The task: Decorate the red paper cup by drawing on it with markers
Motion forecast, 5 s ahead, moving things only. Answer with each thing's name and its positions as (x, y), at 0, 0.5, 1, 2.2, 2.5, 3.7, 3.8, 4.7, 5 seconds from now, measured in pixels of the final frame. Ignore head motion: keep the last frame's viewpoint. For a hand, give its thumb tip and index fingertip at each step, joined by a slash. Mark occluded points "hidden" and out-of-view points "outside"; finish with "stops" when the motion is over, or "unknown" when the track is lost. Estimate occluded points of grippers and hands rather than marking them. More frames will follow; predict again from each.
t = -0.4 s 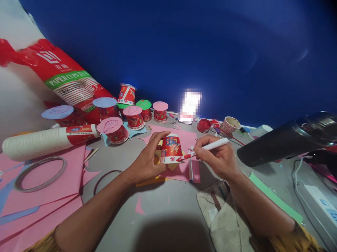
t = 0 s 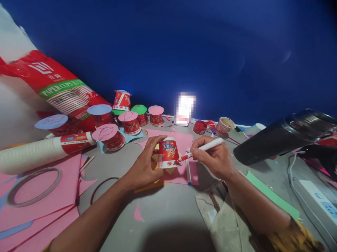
red patterned paper cup: (168, 153) (168, 153) (169, 154) (170, 154) (170, 154) (167, 146) stops
left hand: (163, 169)/(168, 139) (162, 169)/(168, 139) (162, 169)/(168, 139) (163, 169)/(169, 140) (165, 169)/(169, 139) (165, 159)/(162, 133) (166, 160)/(162, 132) (170, 162)/(164, 135) (169, 162)/(163, 135)
right hand: (189, 150)/(191, 154) (188, 152)/(189, 157) (188, 152)/(190, 156) (187, 152)/(190, 156) (191, 148)/(193, 153) (188, 146)/(191, 150) (193, 142)/(194, 146) (192, 148)/(194, 152) (192, 148)/(194, 151)

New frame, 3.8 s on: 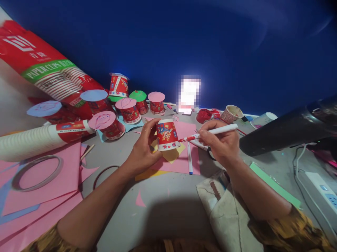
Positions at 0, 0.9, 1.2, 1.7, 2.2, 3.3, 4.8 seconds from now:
right hand: (197, 132)/(197, 136) (194, 138)/(196, 142) stops

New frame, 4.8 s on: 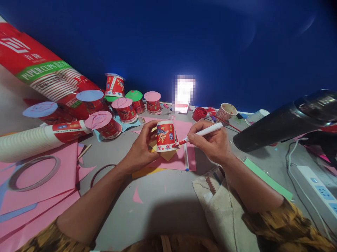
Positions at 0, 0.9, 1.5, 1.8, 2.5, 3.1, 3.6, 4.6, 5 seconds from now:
red patterned paper cup: (166, 136) (166, 136) (164, 134) (166, 135) (169, 141) (161, 135) (160, 133) (161, 139) (162, 140)
white marker with red tip: (199, 134) (201, 133) (210, 120) (191, 126) (182, 131) (200, 132) (196, 133) (196, 145) (194, 146)
left hand: (166, 151)/(161, 124) (164, 151)/(161, 124) (165, 150)/(158, 123) (170, 154)/(159, 124) (162, 156)/(166, 123) (162, 149)/(160, 122) (159, 148)/(158, 121) (166, 153)/(162, 125) (167, 155)/(164, 126)
right hand: (187, 136)/(190, 140) (188, 134)/(191, 138) (199, 119)/(194, 120) (178, 152)/(180, 117) (174, 159)/(171, 124) (188, 133)/(183, 130) (185, 134)/(185, 135) (183, 146)/(181, 149) (182, 147)/(180, 151)

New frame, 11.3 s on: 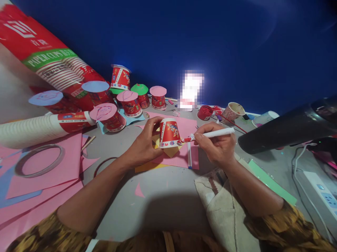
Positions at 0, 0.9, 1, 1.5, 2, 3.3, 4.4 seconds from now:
white marker with red tip: (207, 135) (207, 135) (207, 135) (207, 136) (207, 135) (207, 134) (211, 125)
right hand: (194, 135)/(195, 139) (194, 134)/(195, 139) (194, 135)/(195, 139) (193, 135)/(195, 140) (194, 134)/(195, 139) (194, 133)/(196, 138) (203, 121)/(197, 122)

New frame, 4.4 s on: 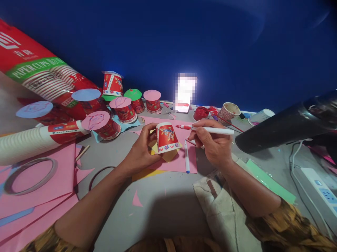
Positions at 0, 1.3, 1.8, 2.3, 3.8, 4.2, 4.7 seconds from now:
red patterned paper cup: (167, 137) (171, 143) (168, 142) (163, 134) (163, 142) stops
white marker with red tip: (205, 130) (183, 134) (185, 133) (202, 126) (204, 154) stops
left hand: (168, 153)/(160, 128) (172, 165)/(170, 126) (165, 156)/(162, 128) (165, 147)/(157, 123) (168, 156)/(165, 127) stops
right hand: (197, 127)/(192, 127) (173, 162)/(173, 126) (177, 166)/(175, 122) (196, 126)/(188, 123) (184, 154)/(183, 158) stops

